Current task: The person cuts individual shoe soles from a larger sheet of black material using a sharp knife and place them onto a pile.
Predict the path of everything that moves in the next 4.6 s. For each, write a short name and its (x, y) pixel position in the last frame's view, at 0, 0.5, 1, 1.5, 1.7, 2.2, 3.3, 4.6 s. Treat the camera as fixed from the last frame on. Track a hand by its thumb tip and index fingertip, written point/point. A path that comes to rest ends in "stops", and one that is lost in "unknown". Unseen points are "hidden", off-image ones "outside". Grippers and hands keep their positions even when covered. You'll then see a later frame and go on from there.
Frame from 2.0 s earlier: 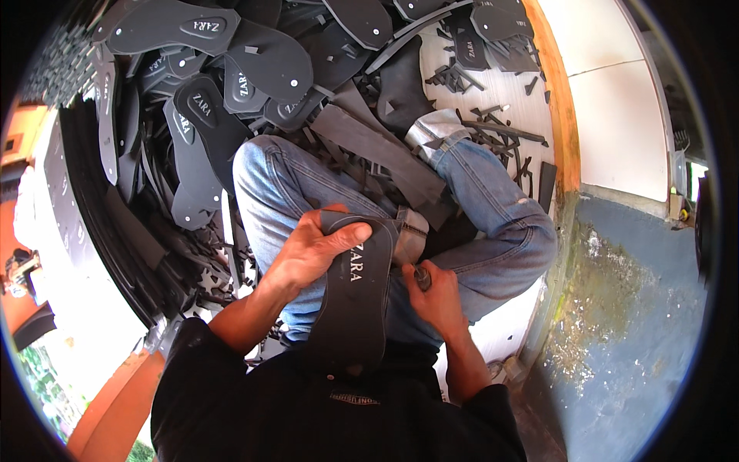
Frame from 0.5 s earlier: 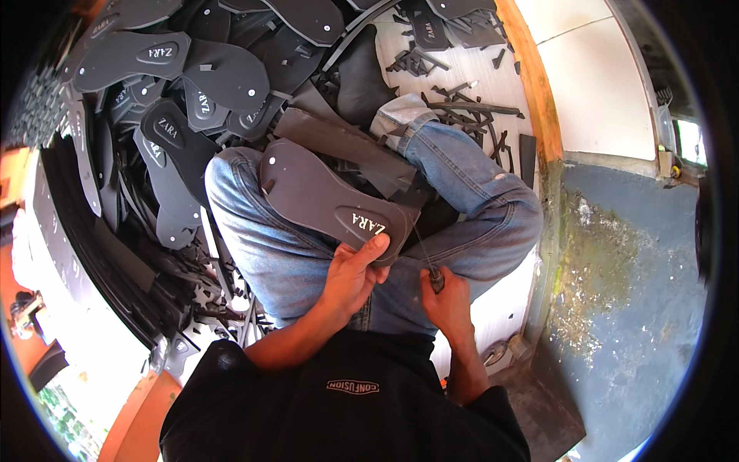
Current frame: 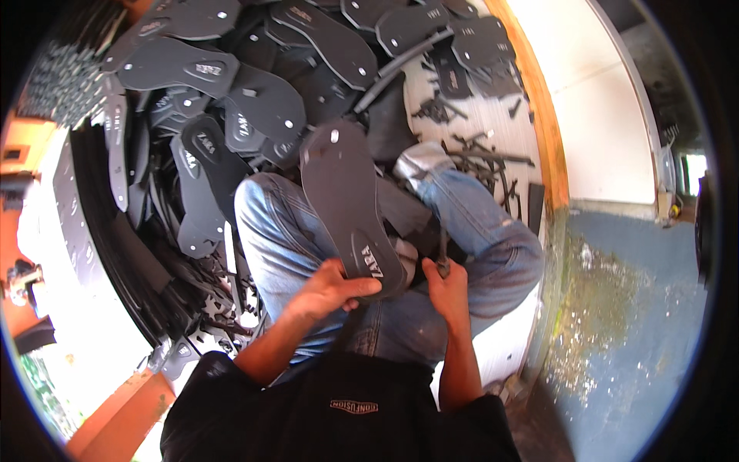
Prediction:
knife with steel blade: (443, 252) (435, 241) (413, 231) (409, 226) (408, 233) (443, 224) (457, 248) (402, 283)
black ZARA shoe sole: (349, 210) (151, 18) stops
black sheet embossed with soles: (76, 225) (76, 225) (92, 248) (99, 259) (120, 240) (223, 219) (341, 184) (335, 205)
left hand: (376, 276)/(370, 272) (86, 263)/(85, 259) (132, 333)/(124, 331) (126, 332)/(136, 328) (194, 309)/(197, 288) (351, 249)/(356, 245) (334, 250)/(343, 242) (357, 243)/(362, 248)
right hand: (427, 263)/(433, 274) (422, 258)/(431, 268) (400, 239)/(411, 241) (394, 239)/(405, 242) (382, 249)/(377, 249) (398, 232)/(401, 254) (430, 262)/(424, 265) (397, 300)/(396, 299)

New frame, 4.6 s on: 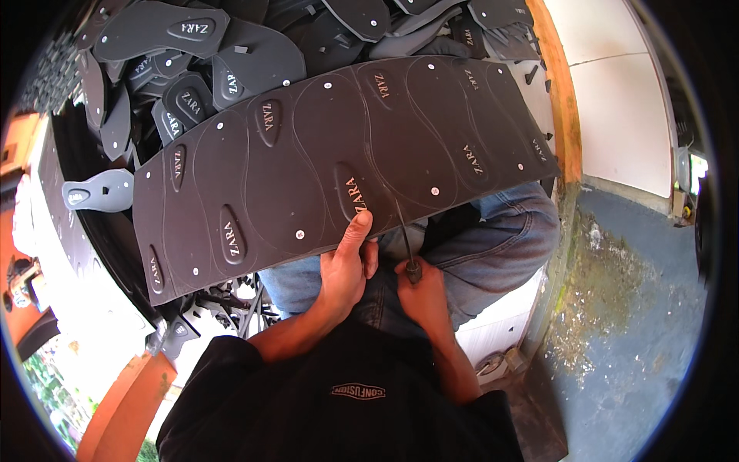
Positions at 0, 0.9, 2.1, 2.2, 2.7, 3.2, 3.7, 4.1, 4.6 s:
knife with steel blade: (409, 252) hidden hidden hidden (323, 82) (502, 171) (507, 221) (460, 272) (430, 305)
black sheet embossed with soles: (335, 167) (335, 169) (330, 165) (330, 169) (454, 132) (454, 132) (454, 132) (433, 161) (411, 191)
black half sheet with wavy edge: hidden hidden hidden hidden (210, 201) (25, 270) (102, 291) stops
left hand: (362, 211)/(366, 216) (382, 214)/(390, 238) (372, 217)/(378, 240) (368, 222)/(375, 242) (272, 333)/(295, 298) (65, 319)/(90, 326) (382, 185)/(397, 187) (378, 212)/(381, 205) (353, 255)/(362, 251)
right hand: (403, 271)/(402, 269) (370, 209)/(374, 197) (370, 142)/(372, 142) (367, 138)/(370, 139) (312, 132)/(310, 140) (459, 197)/(455, 192) (478, 231)/(470, 235) (436, 286)/(436, 285) (421, 321)/(420, 311)

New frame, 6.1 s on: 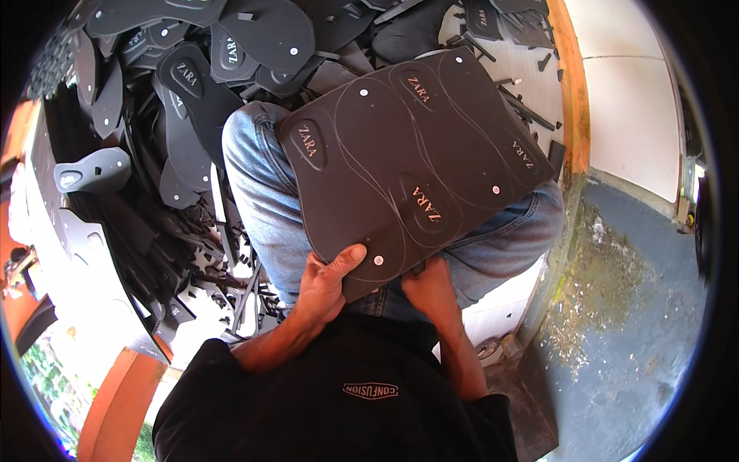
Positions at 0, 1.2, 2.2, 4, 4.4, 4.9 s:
knife with steel blade: (416, 261) hidden hidden (481, 185) (438, 231) (418, 251)
black sheet embossed with soles: (406, 167) (399, 163) (405, 145) (442, 109) stops
black ZARA shoe sole: hidden hidden hidden (334, 194) (309, 234) (341, 271)
left hand: (360, 248)/(365, 236) (359, 244)/(368, 239) (382, 226)/(393, 220) (196, 164)/(261, 139) (280, 165)/(288, 159) (334, 198)/(340, 197)
right hand: (404, 264)/(408, 256) (382, 222)/(387, 195) (367, 173)/(375, 155) (431, 215)/(430, 216) (411, 251)/(416, 259) (406, 260)/(420, 267)

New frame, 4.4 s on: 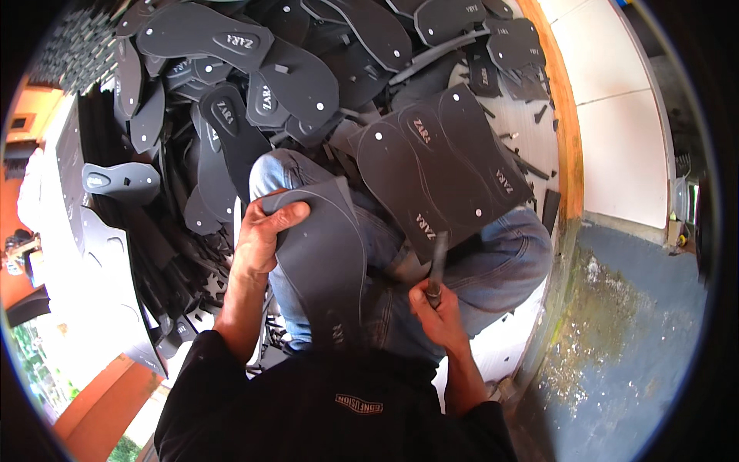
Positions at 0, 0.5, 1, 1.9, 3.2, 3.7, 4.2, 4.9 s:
knife with steel blade: (436, 271) (418, 290) (419, 240) (487, 256) (416, 276) (420, 281) (444, 201) (473, 276)
black ZARA shoe sole: (323, 266) (349, 299) (378, 309) (374, 213) (344, 292) (358, 307) (372, 304) (382, 209)
left hand: (304, 204)/(309, 200) (347, 235)/(351, 236) (398, 263)/(388, 263) (413, 247)/(413, 235) (332, 209)/(338, 218) (374, 236)/(375, 241) (395, 233)/(402, 245) (417, 235)/(421, 249)
right hand: (411, 289)/(416, 297) (406, 298)/(420, 305) (414, 252)/(424, 252) (455, 261)/(454, 278) (399, 294)/(410, 306) (407, 284)/(420, 298) (422, 228)/(425, 243) (450, 281)/(453, 301)

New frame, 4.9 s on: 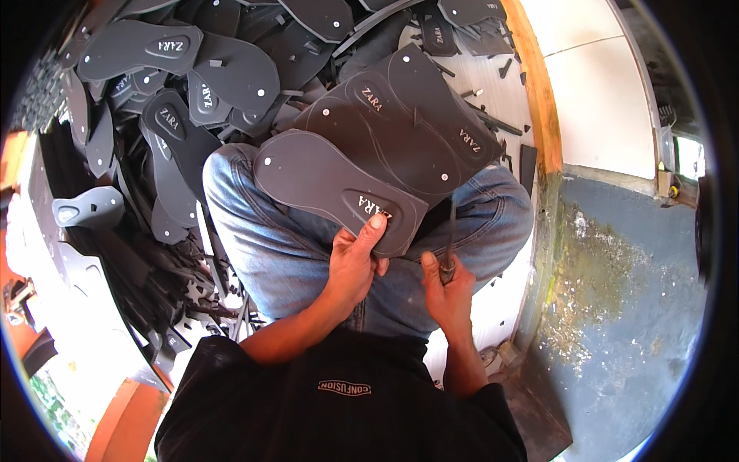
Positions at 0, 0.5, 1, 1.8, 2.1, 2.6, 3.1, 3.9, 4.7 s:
knife with steel blade: (449, 248) (424, 275) (394, 204) (453, 216) (516, 259) (481, 276) (488, 271) (416, 299) (406, 288)
black sheet embossed with soles: (398, 125) (398, 125) (398, 125) (398, 135) (408, 105) (400, 163) (386, 169) (374, 192) (359, 186)
black ZARA shoe sole: (337, 191) (331, 204) (324, 212) hidden hidden hidden hidden hidden hidden
left hand: (378, 213)/(386, 227) (370, 235)/(377, 243) (365, 255)/(369, 256) (394, 195)/(395, 197) (360, 208)/(374, 206) (326, 246)/(353, 246) (351, 238)/(356, 243) (349, 245)/(355, 260) (348, 251)/(352, 269)
right hand: (424, 257)/(432, 277) (415, 282)/(423, 295) (389, 240)/(391, 243) (427, 238)/(427, 245) (481, 249)/(471, 255) (446, 282)/(448, 273) (449, 276)/(450, 270) (414, 319)/(413, 311) (404, 302)/(407, 302)

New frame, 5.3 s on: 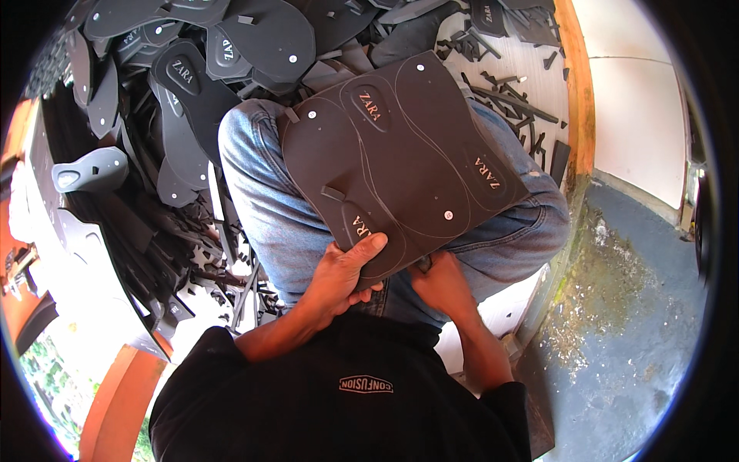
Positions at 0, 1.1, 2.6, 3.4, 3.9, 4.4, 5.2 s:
knife with steel blade: (420, 261) hidden (384, 114) (431, 243) (435, 152) (456, 168) (482, 248)
black sheet embossed with soles: (398, 162) (391, 160) (405, 134) stops
black ZARA shoe sole: hidden hidden (295, 226) (352, 277) (364, 279) (374, 267) (384, 172)
left hand: (382, 233)/(379, 246) (394, 215)/(394, 240) (315, 309)/(322, 299) (368, 210)/(368, 201) (399, 234)/(394, 222) (380, 196)/(393, 206) (432, 201)/(432, 219)
right hand: (414, 264)/(416, 258) (375, 214)/(383, 196) (337, 144)/(327, 160) (420, 251)/(435, 264) (423, 186)/(432, 199) (439, 211)/(439, 208) (468, 252)/(475, 272)

